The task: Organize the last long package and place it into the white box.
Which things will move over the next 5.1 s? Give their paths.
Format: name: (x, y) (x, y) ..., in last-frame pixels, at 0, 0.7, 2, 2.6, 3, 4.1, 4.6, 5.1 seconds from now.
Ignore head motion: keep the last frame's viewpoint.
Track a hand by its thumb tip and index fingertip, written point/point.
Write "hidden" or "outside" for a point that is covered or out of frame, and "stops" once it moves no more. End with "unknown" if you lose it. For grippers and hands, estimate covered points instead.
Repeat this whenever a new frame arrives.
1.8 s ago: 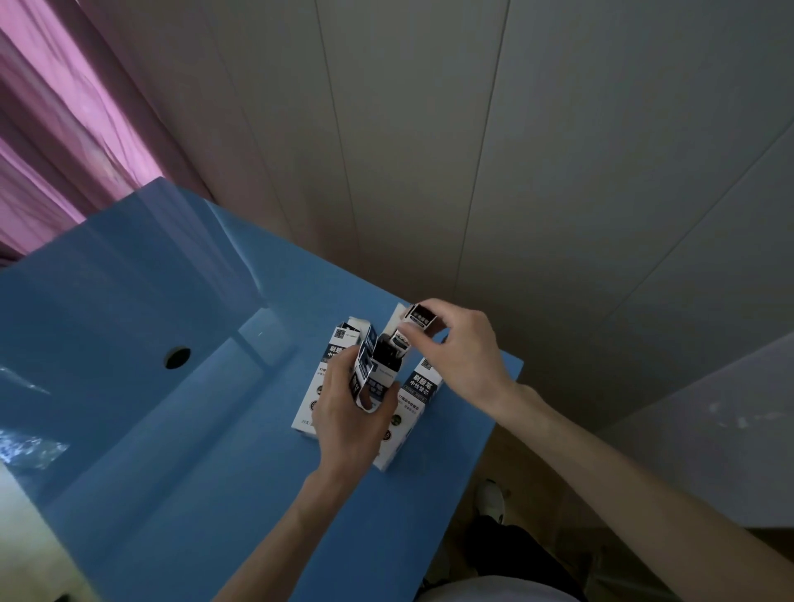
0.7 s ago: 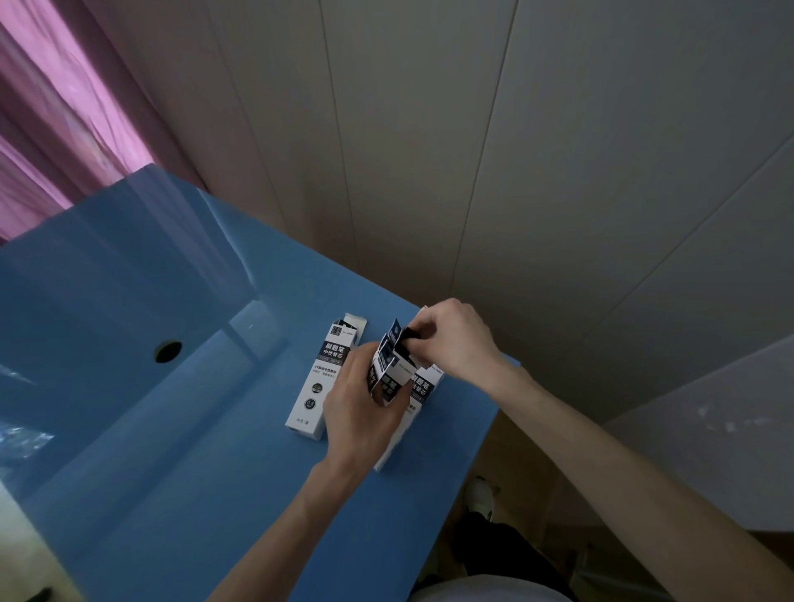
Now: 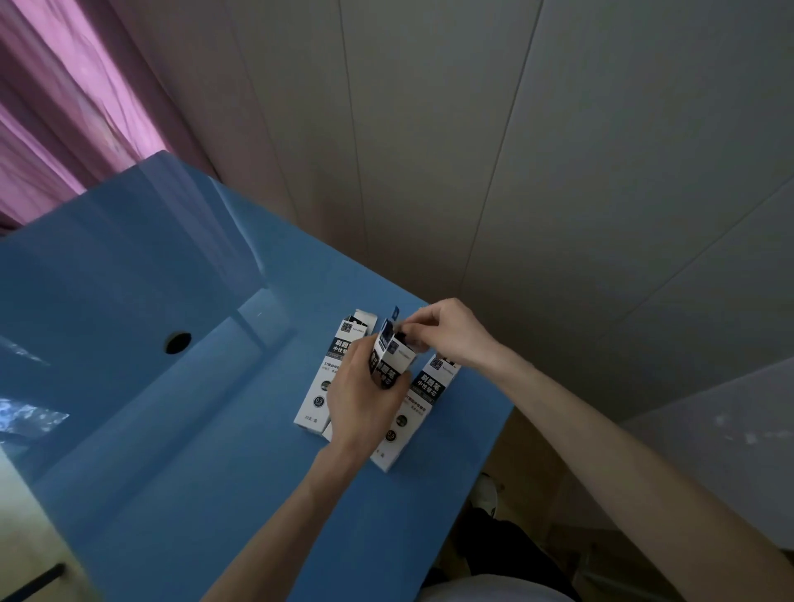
white pen refill box: (378, 379) (379, 399) (379, 399) (395, 384) (393, 384) (387, 371) stops
bunch of long refill packages: (385, 339) (382, 332) (414, 338) (468, 310) (476, 317) (409, 291) (421, 291) (420, 292)
left hand: (408, 370)/(392, 345) (388, 343)/(393, 354) (399, 355)/(412, 360) (424, 378)/(396, 340) (421, 374)/(402, 354) (414, 369)/(392, 334) stops
right hand: (405, 326)/(399, 329) (421, 337)/(417, 332) (418, 309)/(424, 316) (479, 298)/(475, 306) (487, 305)/(485, 311) (399, 259)/(401, 265) (425, 260)/(427, 263) (414, 278)/(418, 291)

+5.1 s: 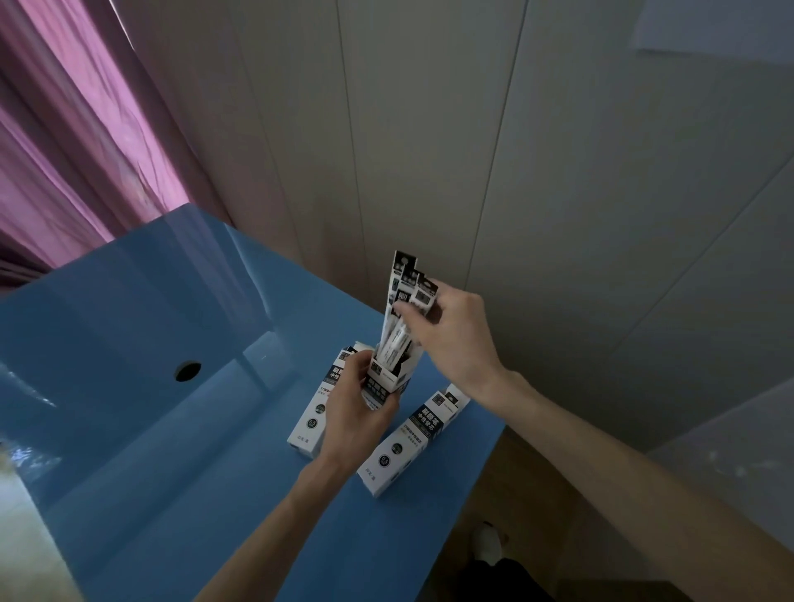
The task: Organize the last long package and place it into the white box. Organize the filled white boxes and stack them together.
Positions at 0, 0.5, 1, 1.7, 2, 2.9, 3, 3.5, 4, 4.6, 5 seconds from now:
white pen refill box: (319, 401) (319, 401) (319, 401) (319, 401) (319, 401) (319, 401) (319, 401) (319, 401) (319, 401) (335, 391) (336, 413)
white pen refill box: (378, 389) (381, 387) (381, 385) (384, 381) (386, 382) (401, 397) (402, 399) (398, 409) (389, 393) (377, 414) (377, 414)
bunch of long refill packages: (404, 315) (406, 335) (400, 345) hidden hidden hidden hidden hidden hidden hidden hidden
left hand: (400, 391)/(383, 356) (404, 390)/(386, 357) (408, 382)/(390, 354) (409, 378)/(391, 350) (412, 378)/(395, 350) (418, 396)/(405, 362) (418, 400)/(405, 364) (417, 412)/(403, 372) (413, 387)/(401, 372) (362, 455)/(344, 419) (355, 506)/(340, 433)
right hand: (399, 303)/(403, 315) (397, 338)/(401, 343) (395, 336)/(395, 336) (395, 355)/(389, 351) (400, 357)/(394, 349) (425, 356)/(429, 347) (425, 359)/(429, 348) (427, 367)/(413, 368) (433, 378)/(438, 359) (386, 461)/(409, 438) (386, 475)/(396, 460)

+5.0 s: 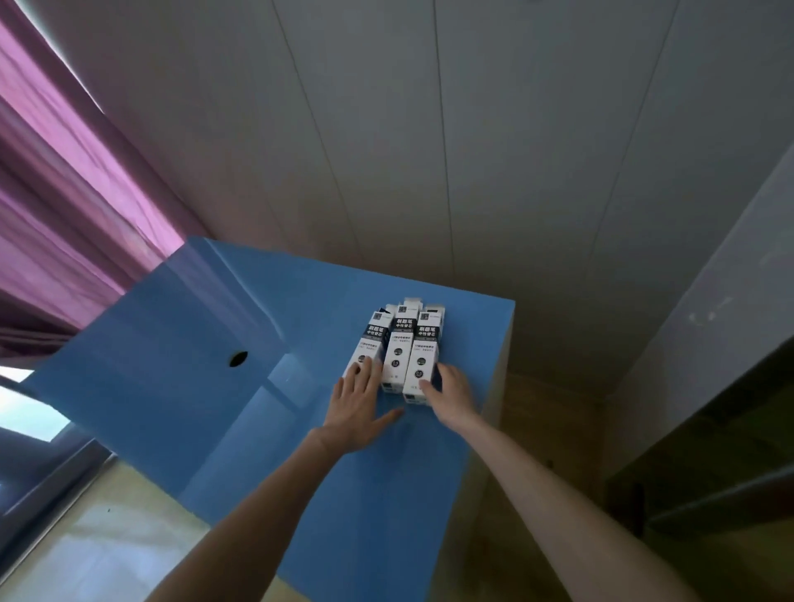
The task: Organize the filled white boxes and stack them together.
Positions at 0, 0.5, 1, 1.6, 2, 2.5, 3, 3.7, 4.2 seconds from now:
white pen refill box: (368, 349) (355, 353) (349, 353) (346, 335) (341, 336) (320, 335) stops
white pen refill box: (399, 349) (389, 349) (375, 352) (374, 335) (360, 329) stops
white pen refill box: (423, 355) (407, 363) (393, 376) (405, 358) (406, 355) (344, 387) stops
left hand: (402, 405)/(376, 358) (356, 388)/(352, 353) (344, 379)/(348, 371) (350, 371)/(358, 356) (350, 343)/(355, 323) (335, 361)/(360, 362) (341, 358)/(363, 366) (339, 349)/(364, 353) (334, 347)/(363, 356)
right hand: (421, 380)/(426, 371) (396, 388)/(405, 379) (380, 380)/(384, 374) (395, 364)/(404, 359) (386, 376)/(406, 356) (331, 374)/(348, 352) (348, 357)/(340, 346) (339, 362)/(348, 343) (350, 368)/(352, 347)

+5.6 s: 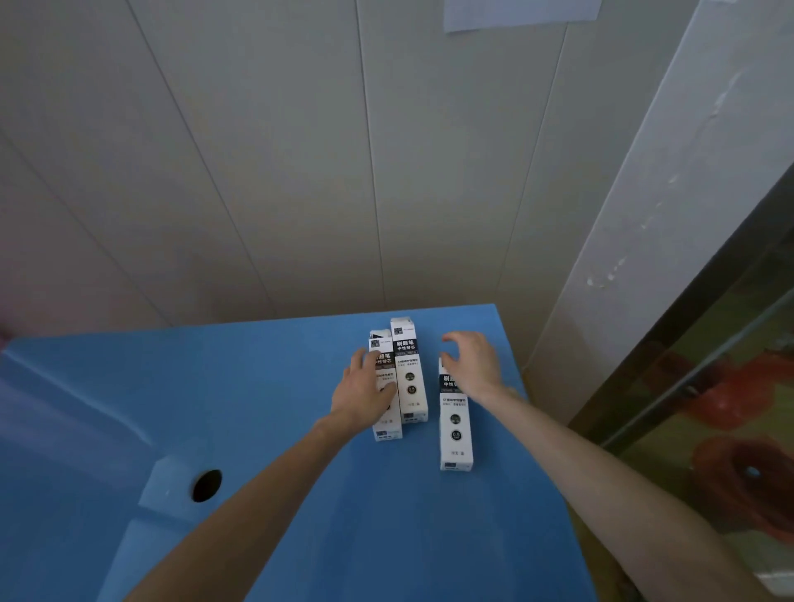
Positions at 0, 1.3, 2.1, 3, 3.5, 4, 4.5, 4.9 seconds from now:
white pen refill box: (385, 387) (376, 417) (376, 429) (378, 431) (376, 424) stops
white pen refill box: (409, 374) (411, 409) (411, 425) (413, 426) (413, 413) stops
white pen refill box: (455, 415) (455, 457) stops
left hand: (391, 384)/(377, 356) (379, 380)/(385, 375) (362, 383)/(402, 402) (361, 372)/(385, 361) (378, 386)/(380, 379) (375, 392)/(393, 374) (371, 386)/(384, 375) (373, 389)/(387, 371)
right hand: (442, 352)/(444, 341) (414, 378)/(404, 367) (411, 394)/(401, 381) (416, 392)/(402, 382) (410, 382)/(405, 366) (401, 394)/(401, 365) (408, 382)/(403, 364) (409, 383)/(403, 365)

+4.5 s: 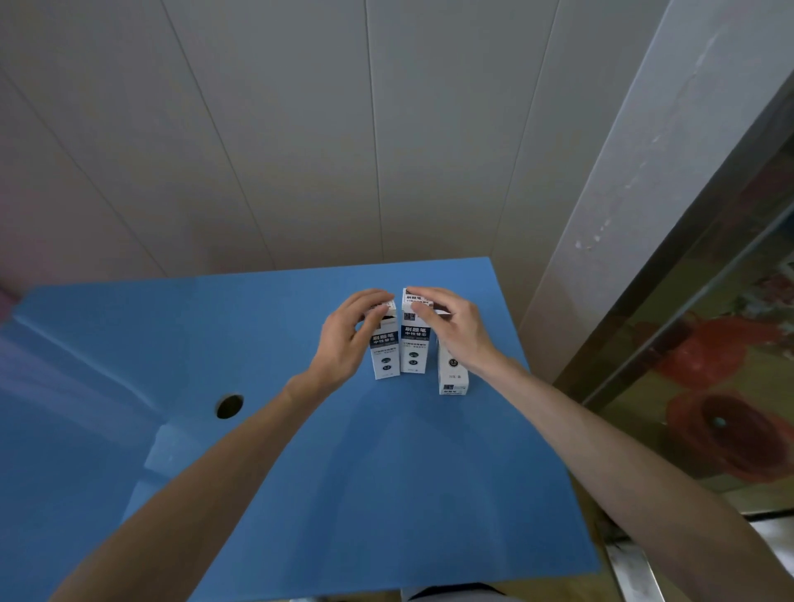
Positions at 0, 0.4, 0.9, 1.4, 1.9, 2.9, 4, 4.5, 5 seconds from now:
white pen refill box: (385, 341) (386, 340) (387, 338) (409, 344) (402, 362) (408, 364) (410, 366) (411, 378) (404, 372)
white pen refill box: (416, 334) (415, 334) (417, 335) (436, 346) (430, 350) (436, 366) (440, 368) (441, 376) (433, 374)
white pen refill box: (453, 364) (453, 364) (453, 364) (453, 364) (472, 355) (463, 353) (472, 367) (473, 375) (462, 375)
left hand: (380, 306)/(391, 299) (382, 309)/(393, 296) (398, 317)/(397, 288) (414, 302)/(412, 286) (429, 320)/(415, 296) (419, 323)/(374, 311) (431, 342)/(421, 339) (429, 306)/(421, 327) (419, 374)/(401, 342)
right hand: (413, 303)/(408, 291) (413, 304)/(407, 291) (412, 310)/(407, 286) (432, 294)/(433, 294) (440, 300)/(445, 303) (449, 311)/(479, 301) (446, 328)/(450, 330) (448, 305)/(444, 324) (455, 374)/(476, 352)

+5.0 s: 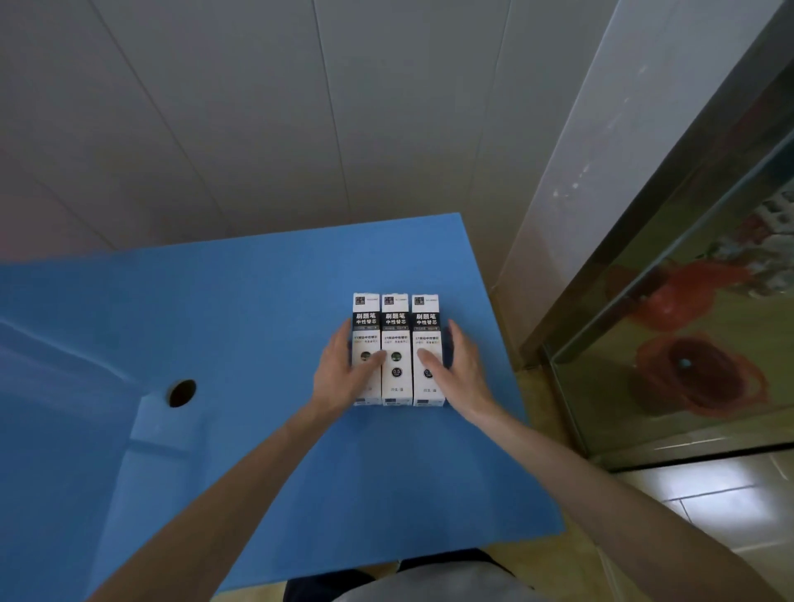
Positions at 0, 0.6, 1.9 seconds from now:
left hand: (383, 350)/(362, 315) (387, 353)/(377, 320) (390, 397)/(389, 355)
right hand: (421, 347)/(444, 321) (405, 355)/(426, 321) (416, 397)/(417, 353)

